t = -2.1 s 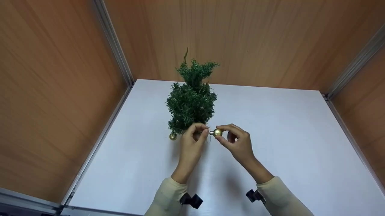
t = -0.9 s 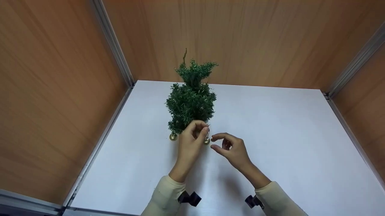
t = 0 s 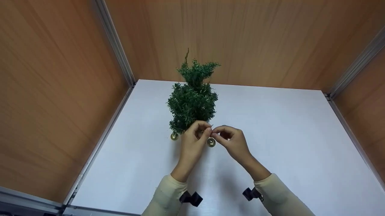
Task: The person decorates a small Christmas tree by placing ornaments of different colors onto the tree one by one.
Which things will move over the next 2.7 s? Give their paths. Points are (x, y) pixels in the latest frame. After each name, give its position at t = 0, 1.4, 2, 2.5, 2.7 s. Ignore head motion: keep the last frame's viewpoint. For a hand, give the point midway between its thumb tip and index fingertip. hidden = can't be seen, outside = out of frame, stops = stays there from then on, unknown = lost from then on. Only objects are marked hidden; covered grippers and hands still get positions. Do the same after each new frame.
small gold ball ornament: (211, 142) (211, 132) (209, 124) (210, 119) (210, 119)
left hand: (208, 128) (207, 121) (205, 111) (202, 106) (201, 107)
right hand: (209, 134) (208, 120) (208, 112) (208, 105) (207, 104)

